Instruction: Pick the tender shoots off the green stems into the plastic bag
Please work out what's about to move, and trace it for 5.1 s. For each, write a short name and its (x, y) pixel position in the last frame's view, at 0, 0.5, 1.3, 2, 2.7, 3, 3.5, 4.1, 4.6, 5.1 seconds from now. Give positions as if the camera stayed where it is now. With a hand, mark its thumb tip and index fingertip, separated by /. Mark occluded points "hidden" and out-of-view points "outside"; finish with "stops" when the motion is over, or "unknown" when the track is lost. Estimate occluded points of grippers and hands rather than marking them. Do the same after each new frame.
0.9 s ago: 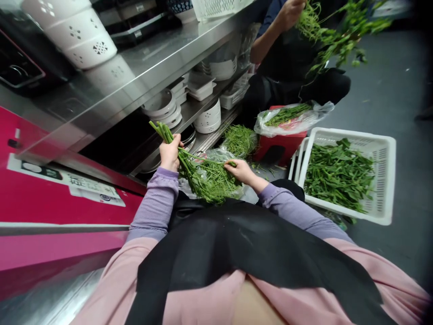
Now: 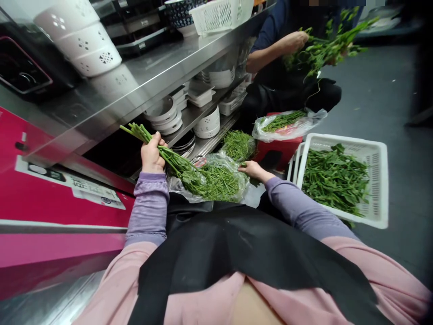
bunch of long green stems: (170, 157) (187, 163) (156, 166) (193, 165) (192, 165) (173, 156) (170, 155) (169, 153) (159, 150) (161, 150)
handful of picked green shoots: (242, 166) (207, 167) (268, 153) (237, 169) (217, 156) (240, 149) (229, 162) (232, 171) (238, 159) (227, 172)
left hand: (162, 130)/(156, 139) (180, 132)/(177, 143) (140, 147)/(136, 150) (197, 145)/(205, 133) (200, 143)/(198, 145) (171, 128)/(168, 134) (154, 121)/(155, 131) (153, 123)/(153, 130) (135, 123)/(137, 125) (139, 124)/(141, 126)
right hand: (238, 169)/(241, 166) (202, 171)/(202, 169) (258, 149)/(258, 151) (227, 167)/(229, 170) (211, 160)/(210, 162) (233, 143)/(230, 145) (220, 165)/(222, 164) (222, 168)/(222, 167) (233, 160)/(235, 158) (216, 174)/(216, 173)

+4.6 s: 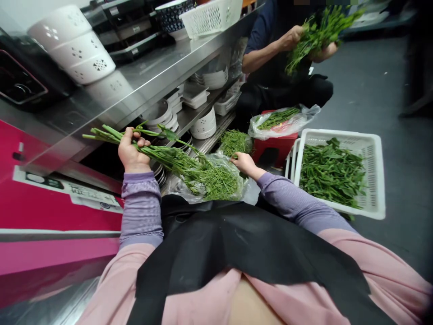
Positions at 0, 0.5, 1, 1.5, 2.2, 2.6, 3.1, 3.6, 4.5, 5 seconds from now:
bunch of long green stems: (156, 154) (157, 154) (155, 154) (152, 152) (159, 152) (160, 154) (170, 156) (184, 164) (201, 173) (195, 178)
handful of picked green shoots: (235, 159) (223, 172) (223, 173) (226, 172) (222, 159) (225, 166) (230, 164) (228, 166) (224, 170) (301, 158)
left hand: (131, 129)/(132, 131) (135, 130)/(136, 131) (130, 125)/(133, 129) (138, 128)/(136, 130) (139, 123)/(140, 128) (146, 124)/(144, 132) (164, 126)/(161, 133) (185, 138)/(182, 141) (209, 151)/(207, 153) (204, 159)/(202, 159)
right hand: (230, 160)/(231, 158) (212, 175)/(213, 173) (210, 173)/(212, 174) (219, 169)/(220, 172) (211, 159)/(208, 161) (214, 161)/(215, 162) (220, 152)/(221, 155) unknown

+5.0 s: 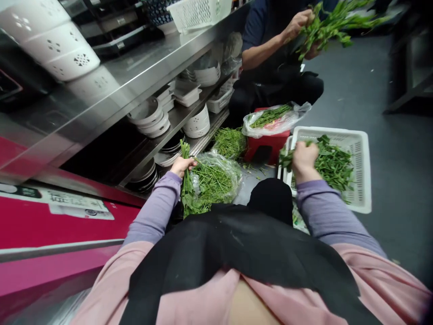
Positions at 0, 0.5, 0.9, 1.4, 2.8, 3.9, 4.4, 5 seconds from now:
bunch of long green stems: (187, 181) (184, 166) (185, 173) (178, 163) (165, 164) (139, 151) (142, 153) (145, 155)
left hand: (196, 161)/(194, 161) (182, 133)/(179, 143) (184, 142)/(180, 148) (182, 141)/(177, 144) (168, 136)/(166, 142) (109, 123)/(112, 130) (111, 124)/(115, 130) (115, 130)/(120, 135)

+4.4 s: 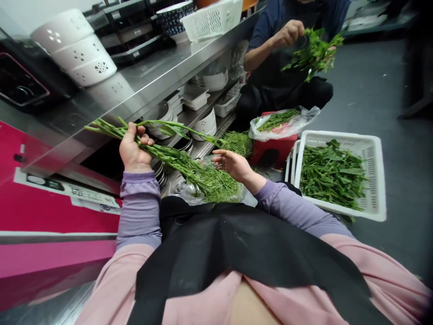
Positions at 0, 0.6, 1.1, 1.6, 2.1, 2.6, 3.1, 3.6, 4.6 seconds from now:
bunch of long green stems: (156, 151) (158, 153) (145, 152) (155, 153) (157, 153) (160, 157) (175, 160) (182, 162) (196, 173)
left hand: (130, 123)/(133, 128) (132, 129)/(137, 133) (111, 126)/(118, 132) (127, 121)/(133, 135) (132, 121)/(136, 134) (147, 128)/(146, 139) (169, 133)/(165, 140) (179, 136)/(174, 142) (207, 148)/(202, 153)
right hand: (223, 154)/(213, 154) (234, 153)/(232, 158) (233, 168)/(231, 167) (210, 162)/(207, 162) (209, 165)/(204, 160) (216, 152)/(215, 154) (213, 155)/(215, 152) (215, 159)/(213, 155) (206, 158)/(208, 162)

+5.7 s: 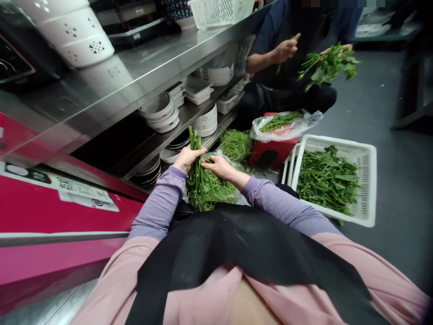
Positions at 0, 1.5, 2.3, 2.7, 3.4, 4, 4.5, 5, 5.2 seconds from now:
bunch of long green stems: (196, 173) (149, 151) (160, 150) (160, 148) (144, 144) (150, 145) (147, 143) (148, 144) (141, 141)
handful of picked green shoots: (209, 162) (262, 158) (217, 161) (216, 168) (230, 159) (237, 174) (234, 169) (232, 165) (237, 163)
left hand: (209, 150)/(204, 151) (128, 118)/(131, 126) (130, 127)/(136, 126) (130, 126)/(136, 130) (113, 121)/(114, 120) (125, 122)/(125, 121) (124, 122)/(124, 120) (125, 122)/(125, 120) (113, 119)/(114, 119)
right hand: (201, 164)/(205, 165) (273, 151)/(273, 151) (207, 167)/(203, 167) (207, 175)/(204, 176) (228, 159)/(227, 159) (224, 171)/(224, 166) (222, 170)/(221, 171) (224, 165)/(223, 171) (229, 160)/(228, 163)

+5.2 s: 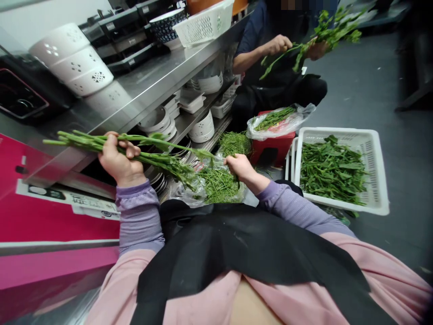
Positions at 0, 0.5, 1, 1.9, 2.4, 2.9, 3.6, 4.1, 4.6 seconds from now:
bunch of long green stems: (139, 154) (152, 156) (159, 159) (184, 168) (191, 172) (199, 178) (203, 178) (197, 176) (200, 166)
handful of picked green shoots: (233, 164) (231, 164) (240, 173) (237, 174) (232, 183) (233, 172) (228, 180) (328, 144) hidden
left hand: (114, 138)/(114, 138) (132, 137)/(131, 138) (146, 137)/(146, 140) (182, 146)/(182, 147) (190, 149)/(189, 151) (203, 160)/(201, 161) (216, 162)/(213, 163) (201, 153)/(198, 155) (198, 138)/(201, 145)
right hand: (224, 162)/(224, 165) (217, 156)/(218, 159) (225, 156)/(229, 166) (221, 163)/(219, 167) (218, 174)/(217, 179) (231, 162)/(233, 165) (211, 168)/(215, 171) (311, 148)/(313, 145) (212, 171)/(209, 168)

